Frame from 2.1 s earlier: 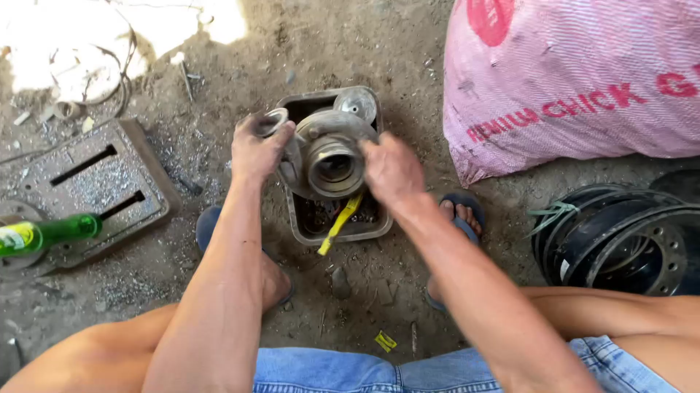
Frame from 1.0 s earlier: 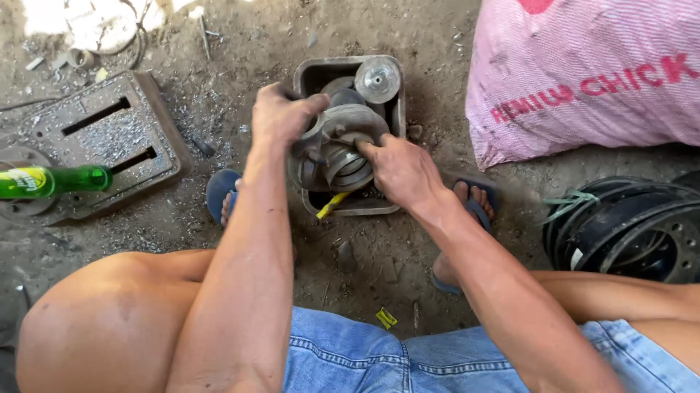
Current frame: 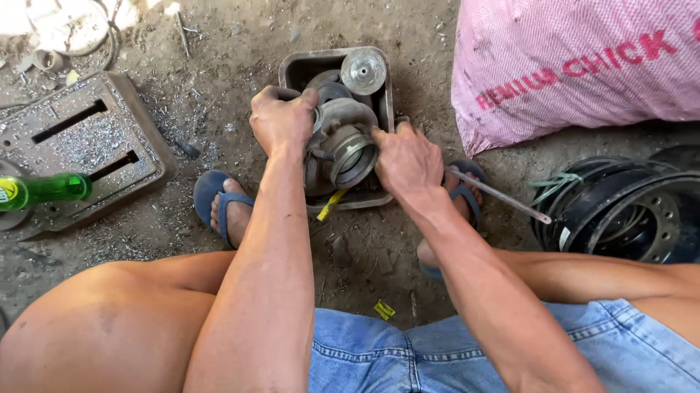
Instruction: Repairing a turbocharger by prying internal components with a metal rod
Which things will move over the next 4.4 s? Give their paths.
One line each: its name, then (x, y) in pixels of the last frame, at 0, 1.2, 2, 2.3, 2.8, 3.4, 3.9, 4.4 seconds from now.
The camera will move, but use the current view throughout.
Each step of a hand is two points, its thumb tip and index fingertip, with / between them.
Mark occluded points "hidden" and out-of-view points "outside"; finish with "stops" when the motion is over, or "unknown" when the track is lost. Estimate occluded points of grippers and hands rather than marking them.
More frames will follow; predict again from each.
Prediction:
long thin metal blade: (462, 178) (435, 195) (453, 171) (445, 176) (433, 186) (431, 179) (435, 172) (427, 170)
right hand: (387, 144)/(372, 141) (384, 177)/(365, 161) (396, 155)/(380, 147) (390, 153)/(372, 146) (382, 172)/(359, 159) (366, 169)/(350, 153) (376, 154)/(359, 153) (373, 156)/(348, 151)

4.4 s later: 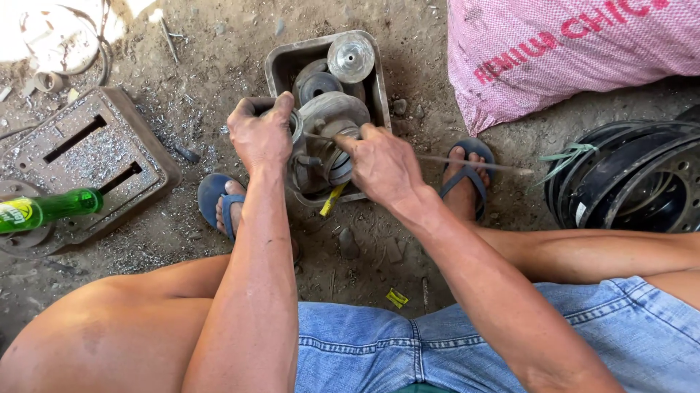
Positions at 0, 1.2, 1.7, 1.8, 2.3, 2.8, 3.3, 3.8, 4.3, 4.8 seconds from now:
gray metal turbocharger housing: (328, 135) (328, 136) (332, 133) (327, 131) (317, 147) (324, 136) (317, 133) (312, 132) (328, 134) (342, 150)
long thin metal blade: (420, 156) (426, 158) (416, 135) (424, 124) (438, 163) (423, 166) (440, 143) (425, 120) (400, 163) (459, 119)
left hand: (287, 98)/(277, 103) (288, 98)/(276, 103) (289, 88)/(286, 101) (282, 90)/(280, 101) (278, 107)/(269, 110) (286, 98)/(276, 102) (281, 94)/(273, 99) (280, 92)/(272, 99) (310, 96)/(288, 95) (342, 166)/(312, 116)
right hand: (362, 147)/(336, 144) (361, 145)/(342, 146) (378, 143)/(359, 126) (388, 136)/(371, 116) (384, 169)/(374, 154) (358, 160)/(343, 150) (351, 142)/(344, 147) (329, 128)/(335, 145) (358, 152)/(355, 165) (437, 106)/(432, 104)

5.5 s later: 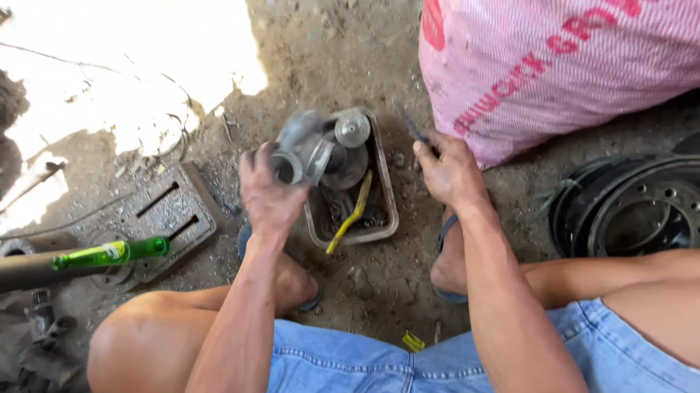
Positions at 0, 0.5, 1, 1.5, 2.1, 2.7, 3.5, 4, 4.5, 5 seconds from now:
gray metal turbocharger housing: (303, 150) (295, 153) (329, 168) (326, 183) (337, 174) (336, 173) (328, 181) (330, 176) (330, 166) (335, 175)
long thin metal blade: (435, 151) (441, 187) (446, 222) (409, 231) (363, 242) (371, 239) hidden hidden hidden hidden
left hand: (303, 163)/(269, 143) (251, 162)/(233, 148) (284, 179)/(272, 184) (288, 191)/(281, 188) (286, 182)/(283, 189) (287, 185)/(286, 191) (283, 192)/(279, 199) (281, 185)/(282, 198) (288, 188)/(289, 194) (285, 184)/(282, 191)
right hand: (414, 141)/(408, 135) (385, 157)/(375, 139) (380, 212)/(377, 205) (359, 226)/(351, 219) (338, 225)/(332, 215) (357, 227)/(350, 213) (348, 232)/(341, 223) (349, 209)/(355, 203) (368, 232)/(351, 211) (351, 226)/(345, 212)

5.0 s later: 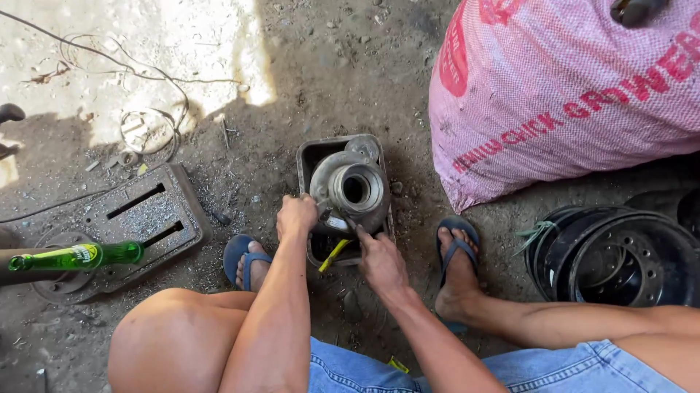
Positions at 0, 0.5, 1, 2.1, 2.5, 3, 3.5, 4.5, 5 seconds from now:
long thin metal blade: hidden hidden hidden (386, 245) (390, 249) (395, 255) (404, 270) (418, 260) (432, 274)
left hand: (301, 196)/(293, 203) (302, 198)/(295, 203) (304, 197)/(294, 204) (298, 207)/(299, 211) (302, 204)/(298, 210) (307, 202)/(295, 208) (304, 201)/(294, 210) (304, 209)/(300, 212) (298, 217)/(296, 213)
right hand: (365, 241)/(358, 227) (347, 236)/(344, 222) (350, 232)/(346, 219) (358, 225)/(352, 214) (349, 233)/(340, 221) (358, 233)/(345, 221) (364, 242)/(352, 232) (379, 248)/(369, 239) (385, 255)/(374, 244)

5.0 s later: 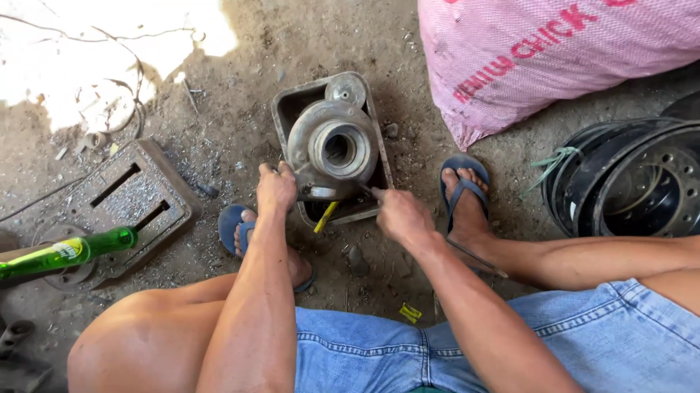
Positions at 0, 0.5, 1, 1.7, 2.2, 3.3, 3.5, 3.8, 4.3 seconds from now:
long thin metal blade: (433, 231) (352, 237) (341, 239) (337, 245) (320, 232) (301, 211) (296, 229) (298, 232) hidden
left hand: (283, 185)/(282, 180) (284, 169)/(277, 177) (283, 170)/(279, 179) (287, 170)/(279, 181) (291, 175)/(279, 184) (298, 202)/(285, 177) stops
right hand: (378, 218)/(366, 206) (323, 194)/(313, 177) (320, 197)/(312, 180) (320, 188)/(315, 177) (310, 175)/(309, 164) (317, 159)/(310, 151) (307, 173)/(309, 161) (305, 170)/(309, 159) (305, 164)/(309, 154)

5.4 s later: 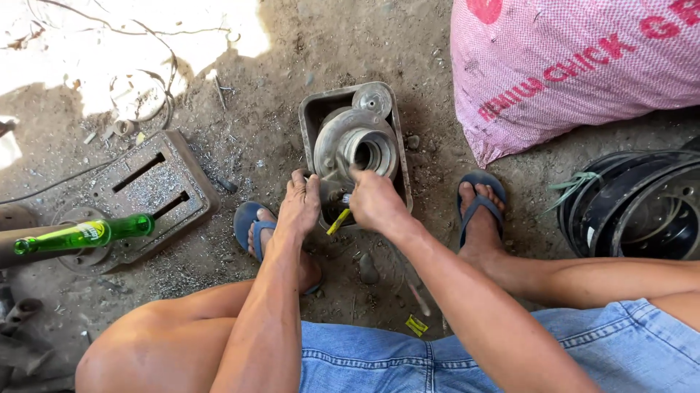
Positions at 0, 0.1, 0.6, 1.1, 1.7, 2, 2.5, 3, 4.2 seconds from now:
gray metal turbocharger housing: (354, 154) (354, 154) (351, 155) (354, 157) (359, 147) (329, 128) (327, 163) (348, 165) (350, 161)
long thin metal blade: (385, 235) (396, 242) (394, 212) (459, 209) (500, 194) (501, 196) (452, 197) (448, 211) hidden
left hand: (314, 178)/(310, 176) (313, 177)/(309, 177) (315, 176)/(310, 179) (332, 177)/(311, 177) (330, 195)/(333, 167) (298, 154)/(266, 134) (278, 162)/(262, 154) (302, 162)/(289, 160) (304, 162)/(294, 159)
right hand: (354, 195)/(344, 174) (356, 199)/(347, 177) (356, 183)/(347, 170) (431, 154)/(423, 142) (480, 126)/(473, 104) (484, 126)/(473, 118) (418, 183)/(411, 181) (403, 182)/(405, 181) (397, 165)/(394, 161)

